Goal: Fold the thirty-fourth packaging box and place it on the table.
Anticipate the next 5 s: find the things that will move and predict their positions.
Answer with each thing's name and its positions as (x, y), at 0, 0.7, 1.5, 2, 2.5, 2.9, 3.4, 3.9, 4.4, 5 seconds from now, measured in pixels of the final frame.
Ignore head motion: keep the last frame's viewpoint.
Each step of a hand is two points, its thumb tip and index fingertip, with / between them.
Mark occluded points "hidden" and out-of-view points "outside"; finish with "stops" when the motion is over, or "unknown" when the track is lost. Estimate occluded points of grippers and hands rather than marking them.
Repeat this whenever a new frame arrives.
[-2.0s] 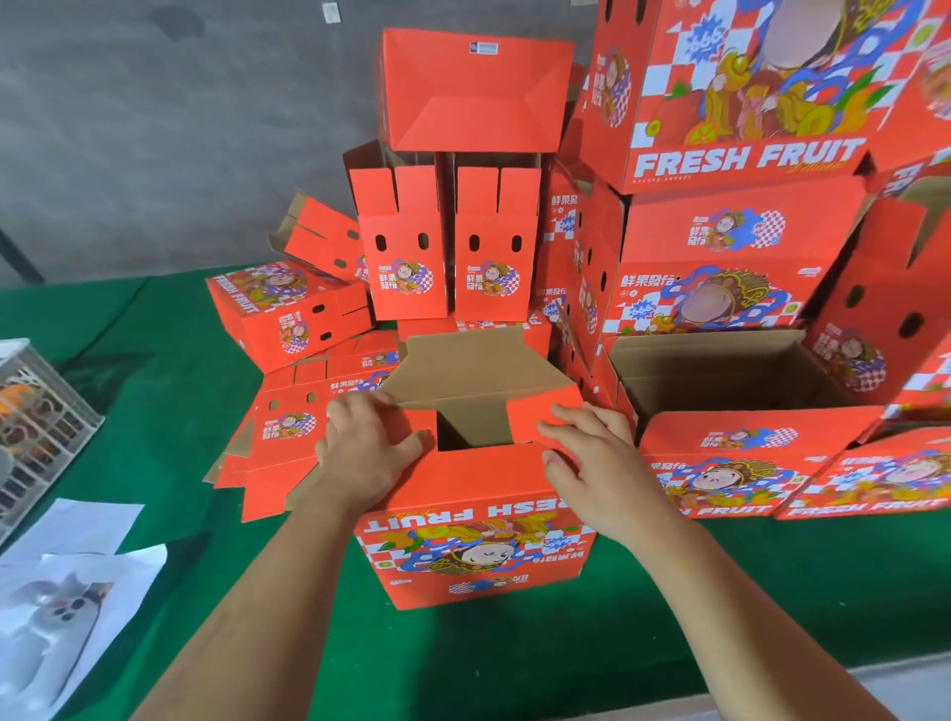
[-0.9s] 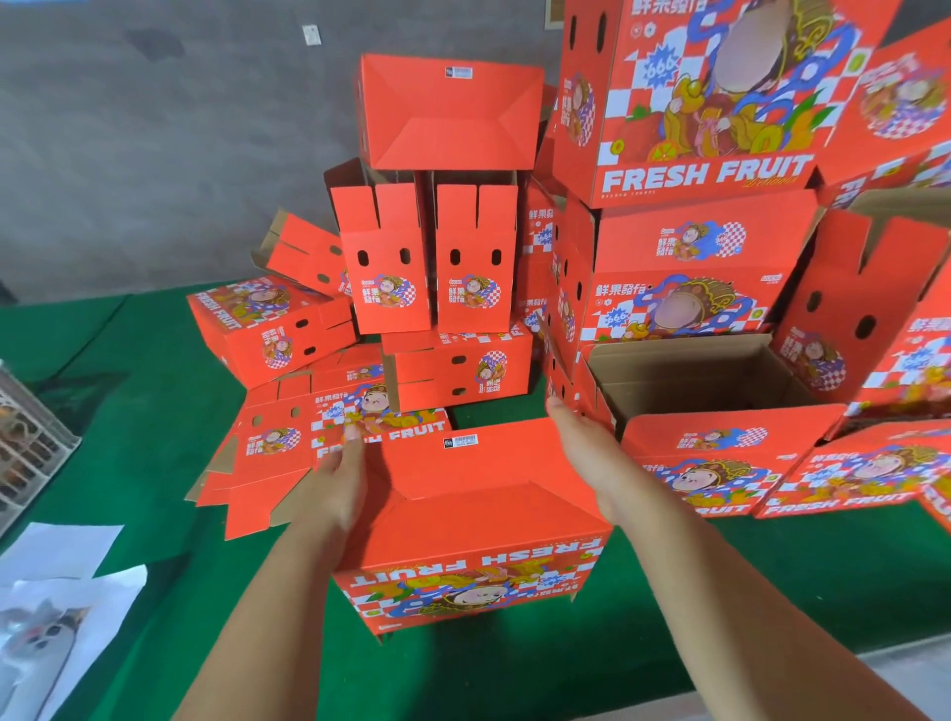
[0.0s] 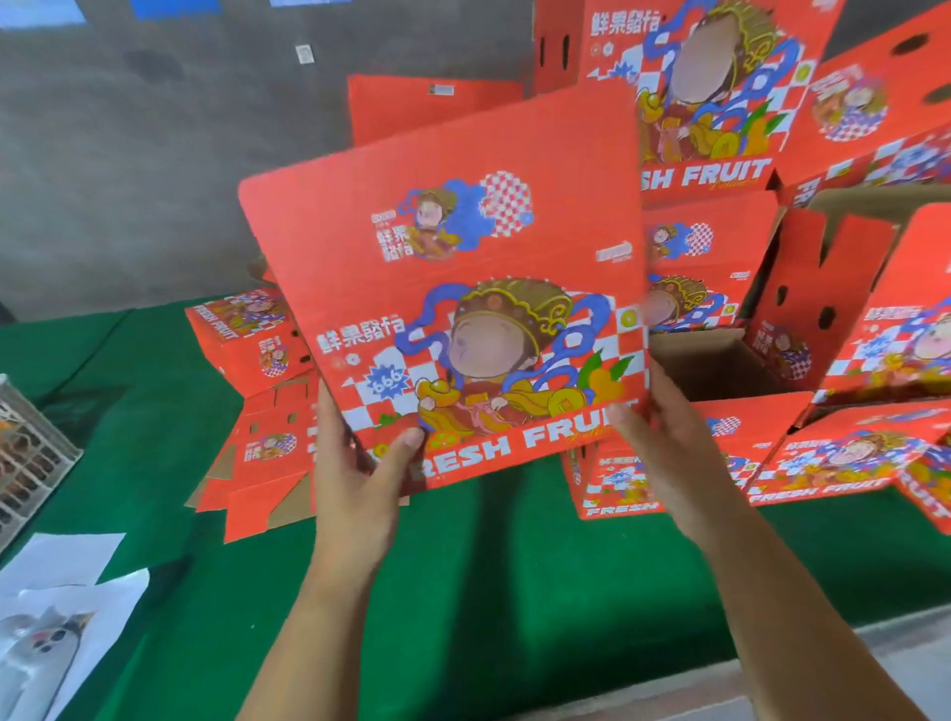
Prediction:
red Fresh Fruit cardboard box: (468, 297) (788, 273) (568, 310) stops
red Fresh Fruit cardboard box: (320, 424) (320, 424) (320, 424) (320, 424) (285, 403) (273, 399) (228, 405) (258, 388) (237, 401) (169, 422)
left hand: (415, 430)/(356, 372) (659, 391)/(637, 335) (493, 439)/(506, 429) (351, 457)/(358, 446) (342, 486)/(333, 461) (324, 484)/(326, 450) (308, 418)/(285, 401) (458, 472)/(396, 380) (454, 501)/(386, 406) (249, 482)/(258, 476)
right hand: (607, 409)/(604, 356) (681, 413)/(666, 396) (508, 452)/(499, 432) (375, 469)/(379, 451) (423, 455)/(444, 457) (444, 449)/(444, 453) (417, 443)/(422, 420) (454, 392)/(460, 378) (398, 426)/(401, 404) (407, 449)/(398, 423)

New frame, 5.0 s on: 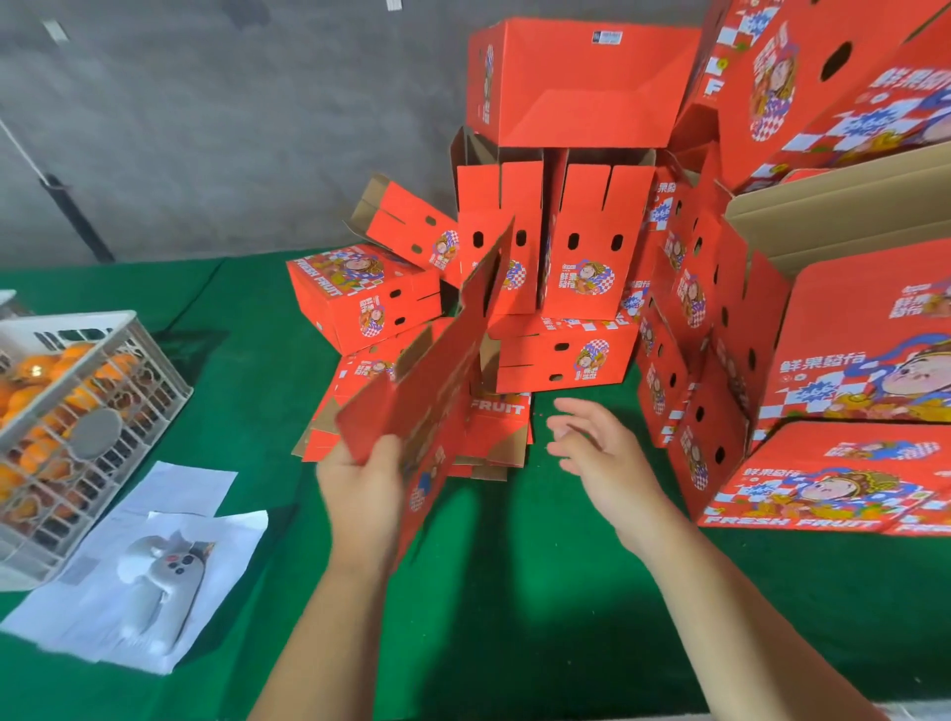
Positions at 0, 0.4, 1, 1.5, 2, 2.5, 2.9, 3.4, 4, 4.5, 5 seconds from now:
red Fresh Fruit cardboard box: (431, 394) (448, 436) (506, 444) (510, 471) (517, 468) (525, 487) (529, 492) (542, 510) (558, 466) (549, 375) (523, 334)
left hand: (399, 450)/(411, 444) (327, 458)/(340, 454) (415, 420)/(381, 376) (434, 432)/(433, 401) (435, 432)/(390, 376) (483, 438)/(475, 414) (478, 450)/(458, 406) (462, 400)/(472, 436) (445, 377)/(434, 375) (448, 448)/(432, 383) (548, 465)/(525, 429)
right hand: (555, 432)/(548, 403) (566, 381)/(605, 350) (608, 363)/(615, 340) (587, 424)/(594, 380) (607, 403)/(632, 342) (518, 453)/(529, 390) (587, 467)/(590, 427) (626, 380)/(618, 407) (600, 404)/(631, 381) (608, 407)/(624, 381) (539, 429)/(591, 371)

